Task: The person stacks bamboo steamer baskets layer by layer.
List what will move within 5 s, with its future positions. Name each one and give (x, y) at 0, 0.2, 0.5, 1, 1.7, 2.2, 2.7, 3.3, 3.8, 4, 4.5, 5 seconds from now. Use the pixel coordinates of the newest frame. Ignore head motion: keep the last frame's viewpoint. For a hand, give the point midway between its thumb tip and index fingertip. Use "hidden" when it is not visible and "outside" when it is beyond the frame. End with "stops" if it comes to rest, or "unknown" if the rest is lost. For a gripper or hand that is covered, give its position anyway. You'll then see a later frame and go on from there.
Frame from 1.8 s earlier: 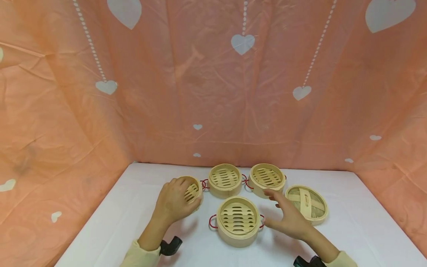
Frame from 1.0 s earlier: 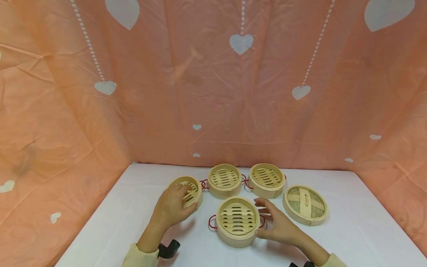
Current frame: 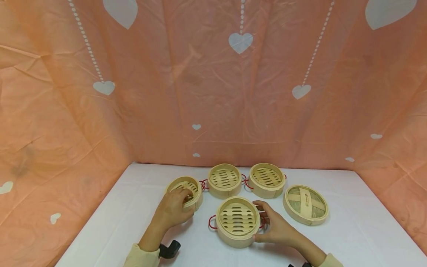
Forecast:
bamboo steamer basket with red handles: (184, 194) (184, 194) (184, 194) (184, 194) (184, 194) (184, 196) (186, 194) (193, 187) (205, 191) (210, 194) (220, 202) (230, 207)
left hand: (189, 203) (189, 203) (188, 204) (188, 204) (188, 205) (188, 206) (188, 206) (195, 204) (206, 210) (210, 213) (219, 222) (227, 227)

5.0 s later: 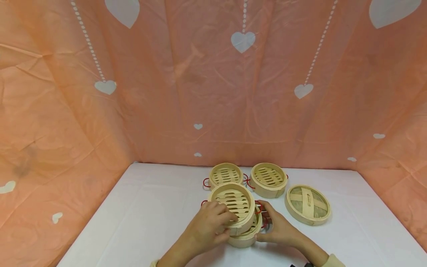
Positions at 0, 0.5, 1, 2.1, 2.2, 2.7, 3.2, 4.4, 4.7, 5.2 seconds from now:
bamboo steamer basket with red handles: (232, 207) (238, 210) stops
left hand: (229, 227) (233, 228) (235, 229) (236, 229) (236, 229) (233, 225) (221, 207) (213, 181) (217, 182) (221, 185)
right hand: (251, 218) (252, 218) (252, 219) (252, 218) (252, 218) (255, 214) (253, 209) (250, 209) stops

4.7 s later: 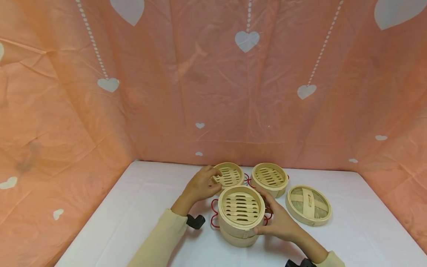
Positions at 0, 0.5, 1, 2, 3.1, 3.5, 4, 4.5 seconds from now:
bamboo steamer basket with red handles: (228, 178) (228, 178) (228, 178) (227, 178) (216, 176) (212, 174) (210, 171) (211, 170)
left hand: (218, 181) (222, 184) (224, 189) (223, 191) (213, 187) (209, 184) (206, 182) (205, 182)

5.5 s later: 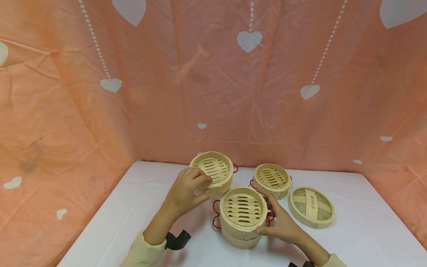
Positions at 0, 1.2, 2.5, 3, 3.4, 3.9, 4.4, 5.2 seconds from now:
bamboo steamer basket with red handles: (211, 174) (226, 188) (243, 201) stops
left hand: (206, 187) (219, 204) (231, 218) (233, 217) unknown
right hand: (253, 207) (253, 208) (255, 208) (256, 209) (255, 210) (255, 210) (256, 209) (264, 210)

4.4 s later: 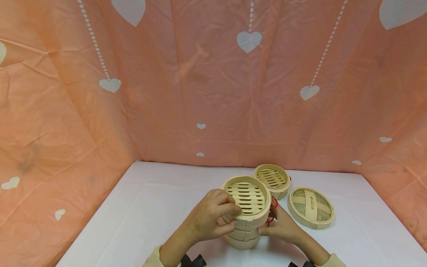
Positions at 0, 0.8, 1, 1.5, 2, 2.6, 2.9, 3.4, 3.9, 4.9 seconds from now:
left hand: (235, 218) (225, 201) (224, 198) (227, 200) (228, 201) stops
right hand: (255, 210) (263, 211) (269, 209) (277, 200) (274, 191) (268, 186) (267, 187) (265, 187) (263, 189) (261, 191)

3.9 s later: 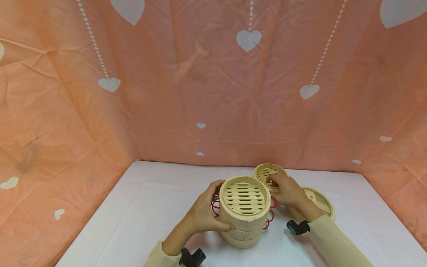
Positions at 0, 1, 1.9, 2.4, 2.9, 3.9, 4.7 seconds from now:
bamboo steamer basket with red handles: (270, 179) (270, 180) (273, 177) (275, 172) (276, 170) (273, 161) (265, 163)
right hand: (262, 189) (261, 190) (265, 187) (272, 180) (273, 176) (274, 167) (270, 170)

